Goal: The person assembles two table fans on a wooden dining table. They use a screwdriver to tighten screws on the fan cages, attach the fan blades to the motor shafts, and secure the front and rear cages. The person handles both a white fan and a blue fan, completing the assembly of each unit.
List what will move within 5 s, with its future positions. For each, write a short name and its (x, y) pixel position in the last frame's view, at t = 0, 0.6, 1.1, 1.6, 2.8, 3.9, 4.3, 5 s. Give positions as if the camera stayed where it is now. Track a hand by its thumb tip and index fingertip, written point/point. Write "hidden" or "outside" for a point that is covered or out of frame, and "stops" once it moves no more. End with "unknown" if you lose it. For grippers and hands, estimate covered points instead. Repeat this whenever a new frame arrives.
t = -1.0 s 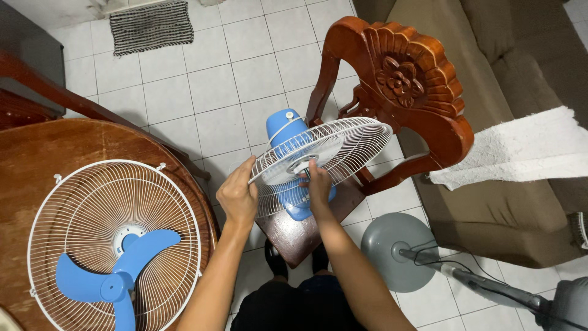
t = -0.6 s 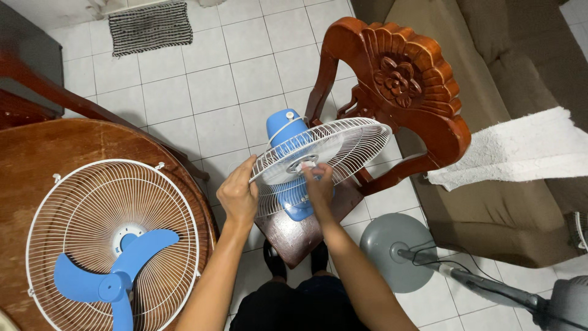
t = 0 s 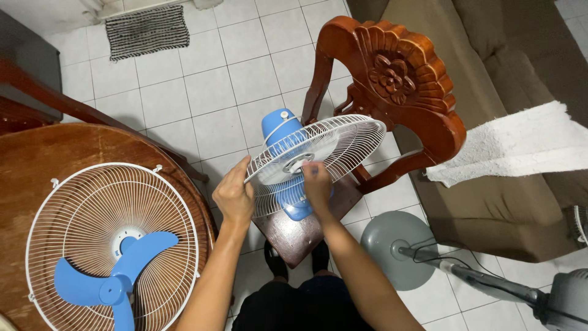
right hand: (305, 163)/(309, 166) (313, 163)/(318, 162) (309, 167)/(311, 162) (306, 170)/(310, 163) (309, 160)/(314, 160) (301, 167)/(308, 164) (296, 172)/(310, 163) (296, 168)/(310, 169)

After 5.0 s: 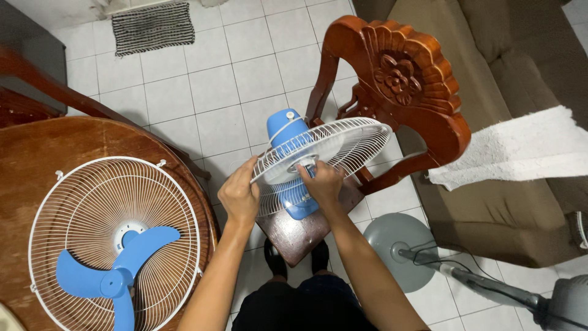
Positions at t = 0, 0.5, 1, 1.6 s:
left hand: (247, 173)/(254, 155) (251, 176)/(255, 158) (261, 182)/(260, 161) (257, 174)/(259, 161)
right hand: (299, 168)/(313, 170) (317, 160)/(301, 174) (301, 169)/(319, 167) (308, 164)/(313, 167)

